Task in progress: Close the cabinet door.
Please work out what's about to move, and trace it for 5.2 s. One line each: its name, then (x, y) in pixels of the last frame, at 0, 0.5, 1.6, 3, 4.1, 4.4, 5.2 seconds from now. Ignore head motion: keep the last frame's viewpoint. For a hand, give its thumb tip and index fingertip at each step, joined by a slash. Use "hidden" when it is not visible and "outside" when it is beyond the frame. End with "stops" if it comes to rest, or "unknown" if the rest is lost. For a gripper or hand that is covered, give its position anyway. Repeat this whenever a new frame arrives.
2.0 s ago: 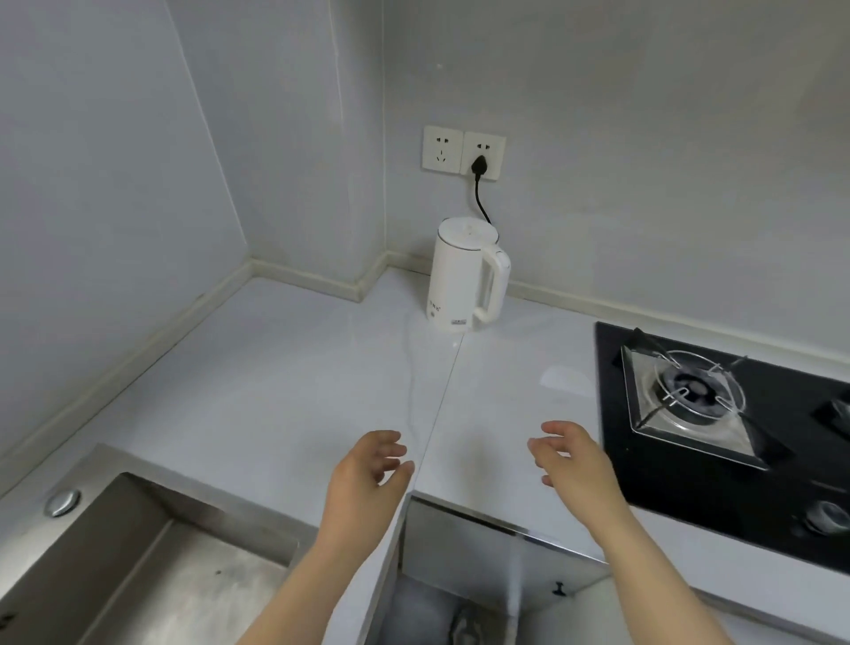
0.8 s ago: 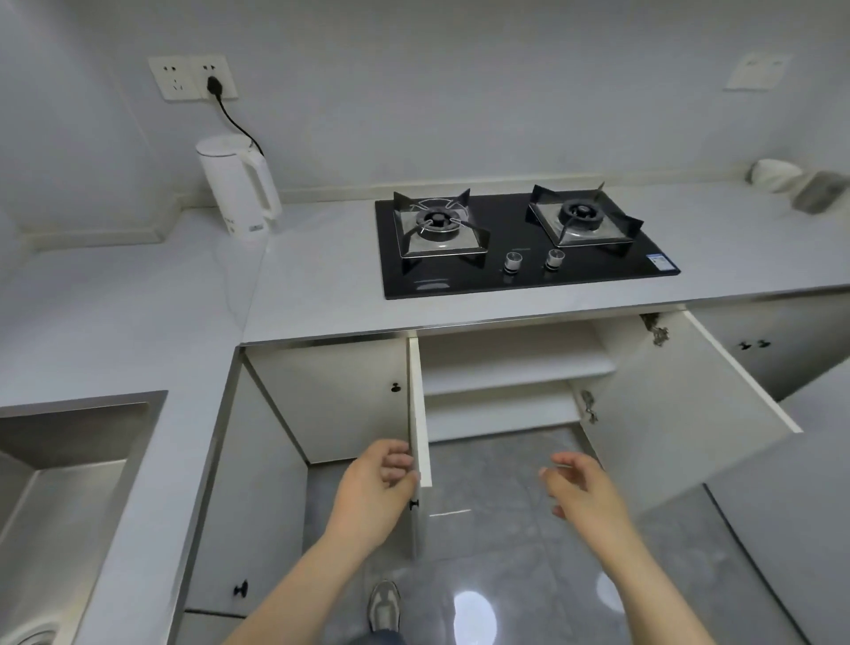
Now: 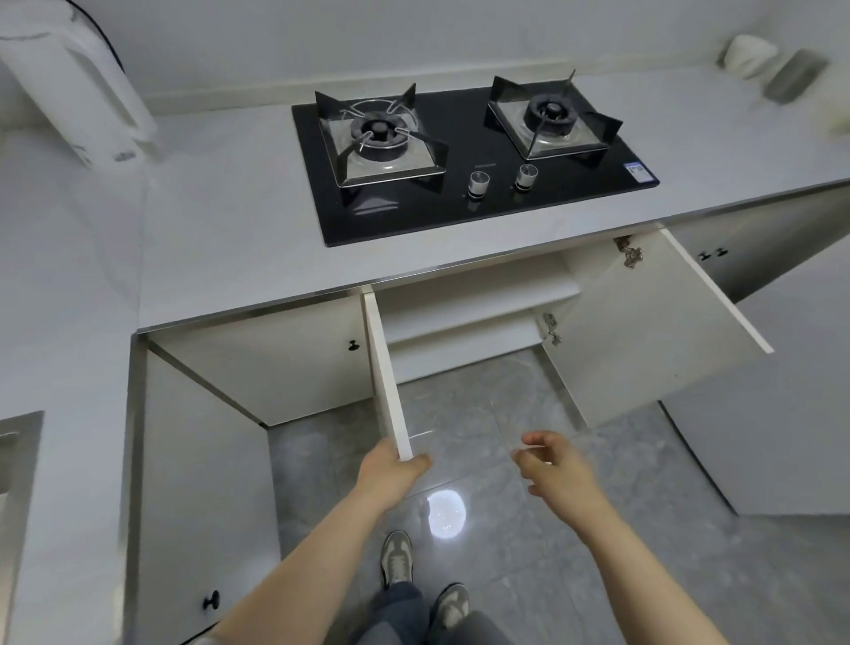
white cabinet door: (384, 386) (402, 385) (429, 340) (427, 327) stops
white cabinet door: (644, 326) (644, 326) (644, 326) (644, 326) (633, 321) (623, 322) (589, 299)
left hand: (430, 453)/(419, 457) (469, 431)/(449, 443) (544, 308)/(535, 312) (543, 267)/(536, 272) (654, 309)/(643, 307) (622, 305)/(611, 305) (515, 275)/(509, 275)
right hand: (513, 453)/(519, 441) (558, 436)/(562, 427) (666, 322)/(665, 321) (679, 270)/(677, 271) (732, 331)/(735, 335) (694, 330)/(698, 333) (584, 297)/(577, 300)

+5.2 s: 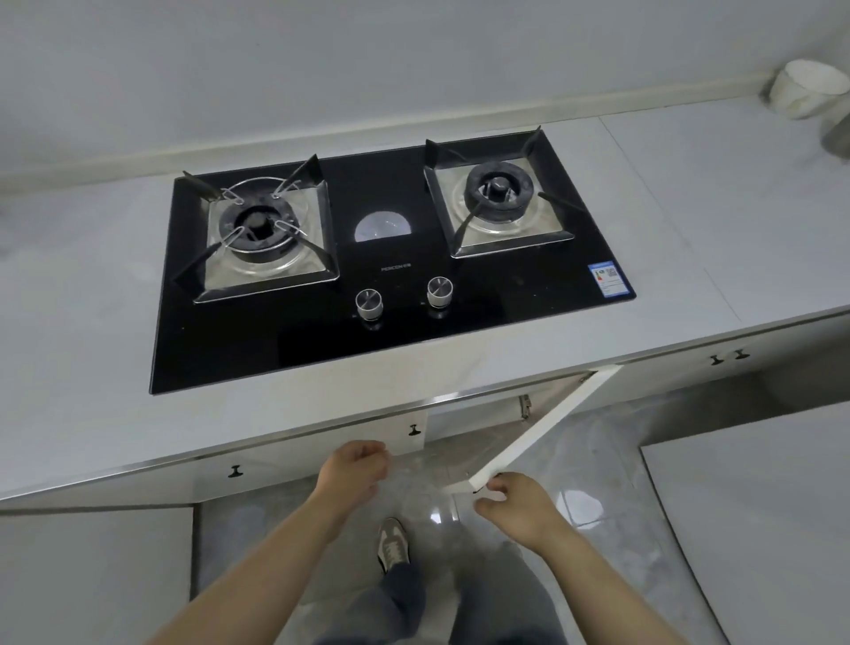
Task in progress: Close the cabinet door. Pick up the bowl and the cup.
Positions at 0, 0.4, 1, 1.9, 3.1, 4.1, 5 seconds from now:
white cabinet door: (538, 432) (522, 415) (496, 406) (515, 406) (515, 406) hidden hidden
left hand: (389, 456)/(387, 448) (381, 447)/(379, 442) (382, 455)/(376, 451) (361, 462)/(358, 458) (732, 391)/(719, 373) outside outside/(843, 142)
right hand: (480, 497)/(483, 486) (470, 459)/(477, 461) (462, 439)/(448, 406) (450, 434)/(456, 434) outside/(842, 389) outside outside

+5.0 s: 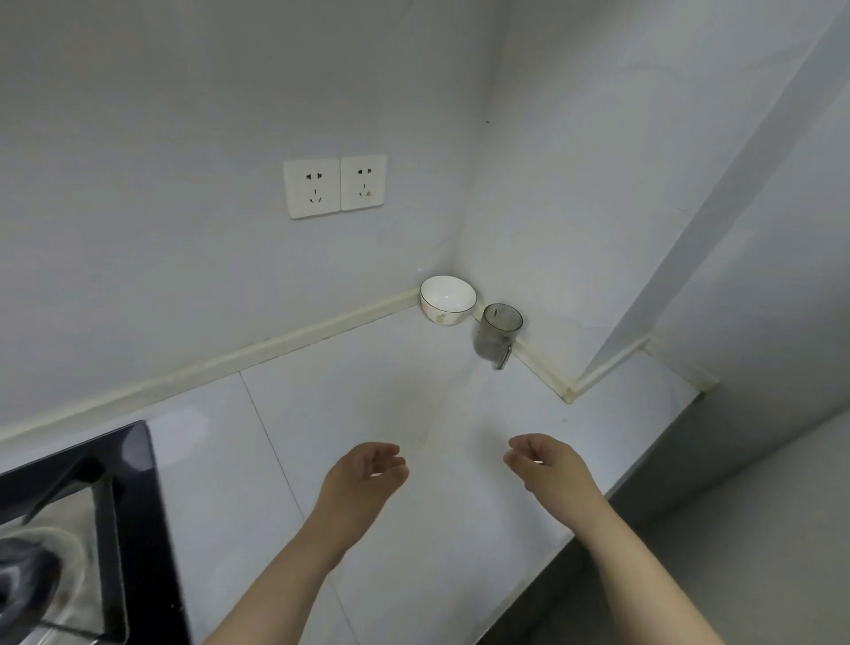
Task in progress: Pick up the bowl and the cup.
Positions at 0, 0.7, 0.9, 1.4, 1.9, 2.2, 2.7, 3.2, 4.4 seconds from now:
white bowl with dark rim: (448, 299) (448, 299) (448, 299) (448, 299) (446, 297) (444, 300) (442, 317) (440, 346) (429, 491)
gray transparent cup: (498, 332) (498, 332) (498, 332) (498, 332) (498, 330) (498, 330) (507, 330) (514, 350) (557, 482)
left hand: (403, 468)/(399, 448) (453, 375)/(448, 367) (458, 362)/(452, 357) (455, 340)/(448, 340) (448, 303)/(444, 320) (447, 310)/(443, 319) (441, 332)/(441, 333) (434, 366)/(438, 372) (431, 554)/(434, 556)
right hand: (507, 449)/(507, 438) (524, 359)/(529, 360) (519, 359)/(523, 362) (502, 342)/(503, 344) (496, 339)/(501, 357) (495, 337)/(499, 356) (507, 343)/(508, 357) (519, 371)/(518, 388) (573, 542)/(571, 571)

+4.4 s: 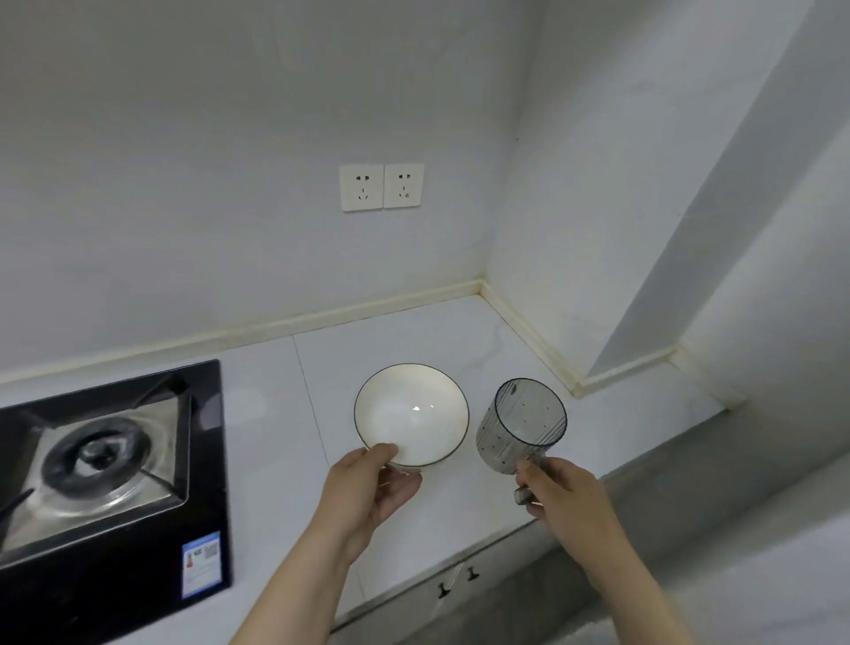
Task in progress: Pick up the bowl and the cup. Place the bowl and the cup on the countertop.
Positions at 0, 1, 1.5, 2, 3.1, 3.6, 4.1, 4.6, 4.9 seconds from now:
white bowl with dark rim: (412, 415) outside hidden hidden hidden hidden hidden hidden hidden
gray transparent cup: (521, 426) (327, 616) outside hidden hidden hidden hidden outside outside
left hand: (401, 451)/(405, 457) outside unknown
right hand: (517, 462)/(514, 487) outside unknown

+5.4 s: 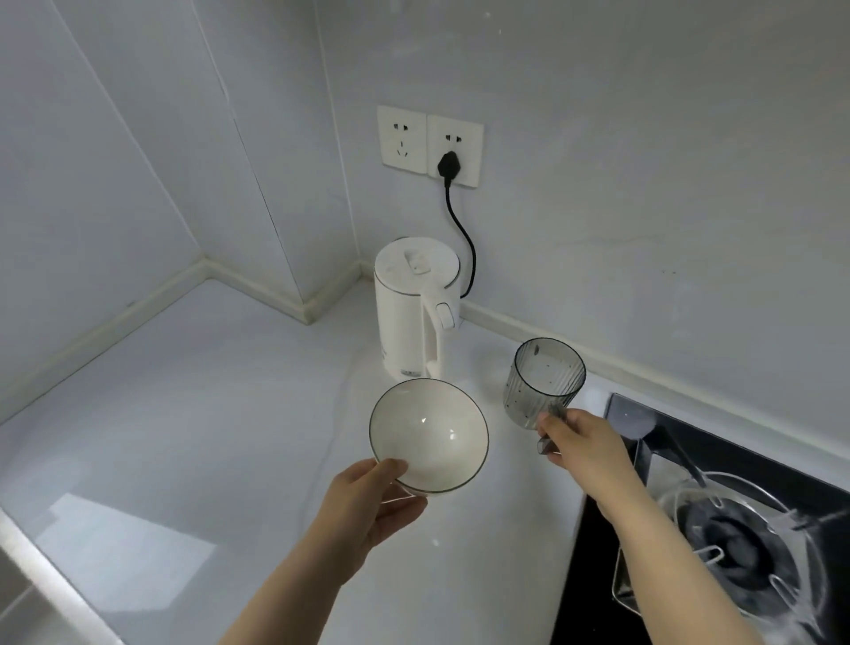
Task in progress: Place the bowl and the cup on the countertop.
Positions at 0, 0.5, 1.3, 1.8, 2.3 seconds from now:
white bowl with dark rim: (429, 436) (432, 424) (460, 427) (472, 429) (470, 431)
gray transparent cup: (543, 382) (511, 341) (506, 335) stops
left hand: (406, 467)/(413, 475) (409, 448)/(416, 455) (438, 445)/(444, 451) (448, 450)/(455, 452) (448, 452)/(453, 448)
right hand: (539, 412)/(537, 438) (516, 364)/(511, 387) (512, 353)/(511, 374) stops

